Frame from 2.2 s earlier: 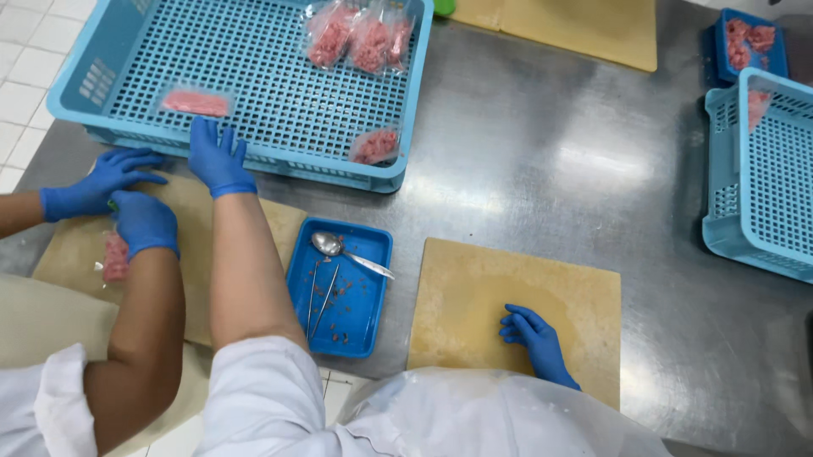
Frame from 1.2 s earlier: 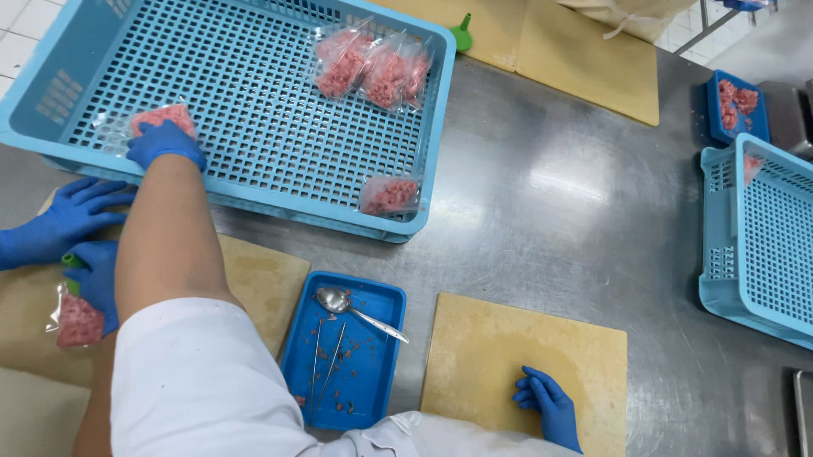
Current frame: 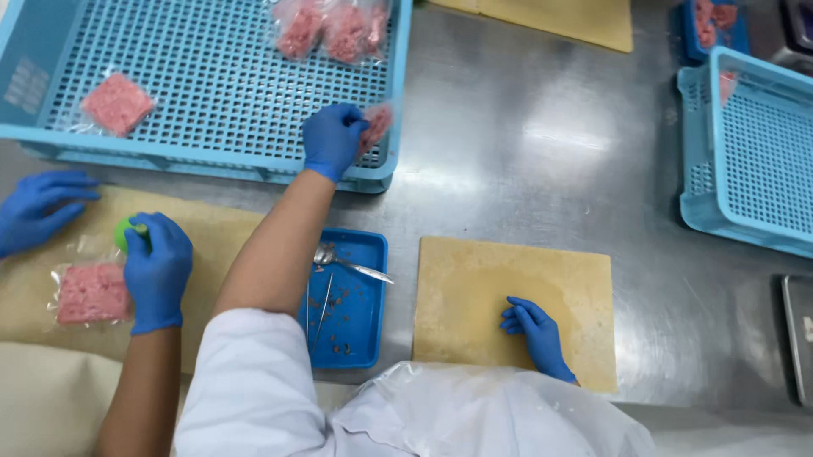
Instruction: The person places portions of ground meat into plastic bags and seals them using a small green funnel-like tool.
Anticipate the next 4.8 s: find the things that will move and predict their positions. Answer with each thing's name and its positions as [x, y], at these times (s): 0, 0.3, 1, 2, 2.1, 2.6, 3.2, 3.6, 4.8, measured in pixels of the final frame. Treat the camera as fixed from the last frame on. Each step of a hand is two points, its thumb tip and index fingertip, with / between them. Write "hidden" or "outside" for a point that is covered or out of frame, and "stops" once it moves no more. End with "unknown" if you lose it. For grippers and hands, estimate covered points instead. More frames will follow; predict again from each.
small plastic bag of ground meat: [372, 128] [466, 210] [523, 340] [524, 363] [533, 370] [517, 362] [544, 361] [531, 344] [513, 309]
left hand: [367, 124]/[365, 122] [456, 198]/[452, 197] [511, 332]/[511, 319] [523, 361]/[520, 350] [523, 370]/[527, 371] [512, 375]/[511, 377] [543, 344]/[539, 331] [525, 316]/[536, 321] [493, 316]/[494, 318]
right hand: [518, 309]/[509, 302] [519, 307]/[522, 290] [518, 350]/[534, 317] [537, 356]/[537, 345] [540, 375]/[533, 362] [532, 382]/[524, 373] [564, 338]/[569, 324] [536, 343]/[535, 338] [532, 316]/[530, 319]

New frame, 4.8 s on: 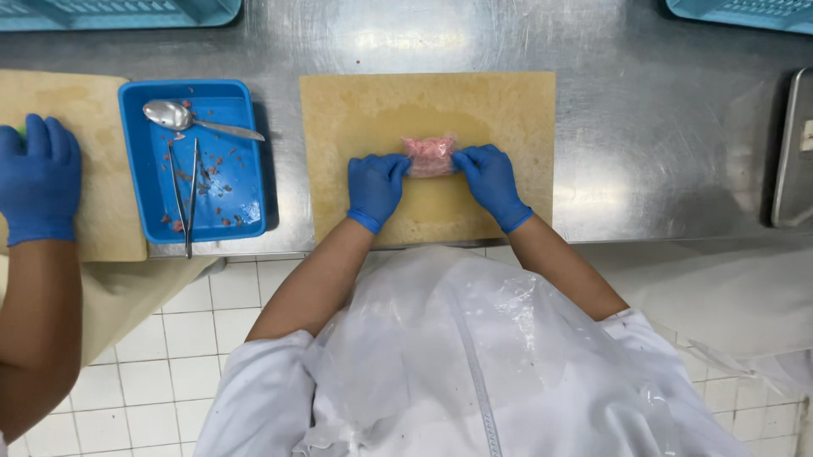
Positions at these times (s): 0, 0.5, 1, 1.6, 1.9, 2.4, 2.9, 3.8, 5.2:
small plastic bag of ground meat: [429, 156] [406, 178] [405, 173] [408, 181] [408, 181] [408, 180] [408, 179] [403, 190] [425, 180]
left hand: [405, 167]/[407, 169] [403, 178]/[398, 175] [396, 180]/[394, 169] [406, 186]/[405, 180] [404, 183]/[398, 179] [402, 183]/[397, 184] [401, 186]/[395, 185] [395, 184]/[391, 183] [401, 191]/[396, 188]
right hand: [454, 160]/[454, 165] [382, 127]/[373, 96] [387, 117]/[385, 80] [373, 124]/[376, 84] [376, 147]/[368, 110] [386, 141]/[386, 102] [372, 122]/[378, 79] [377, 143]/[377, 104] outside

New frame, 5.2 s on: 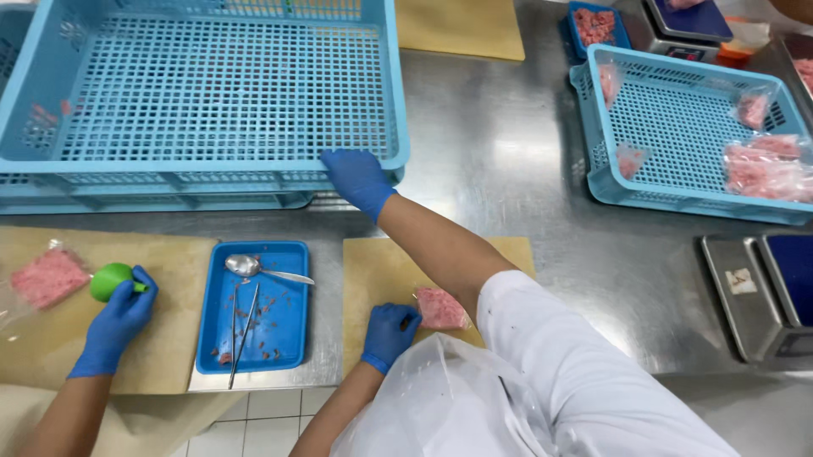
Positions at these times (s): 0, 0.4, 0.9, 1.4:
large light blue plastic basket: [210, 89] [288, 125] [447, 138] [469, 162]
right hand: [329, 168]/[330, 155] [424, 198]/[418, 181] [531, 225]/[531, 213] [551, 214]/[552, 196]

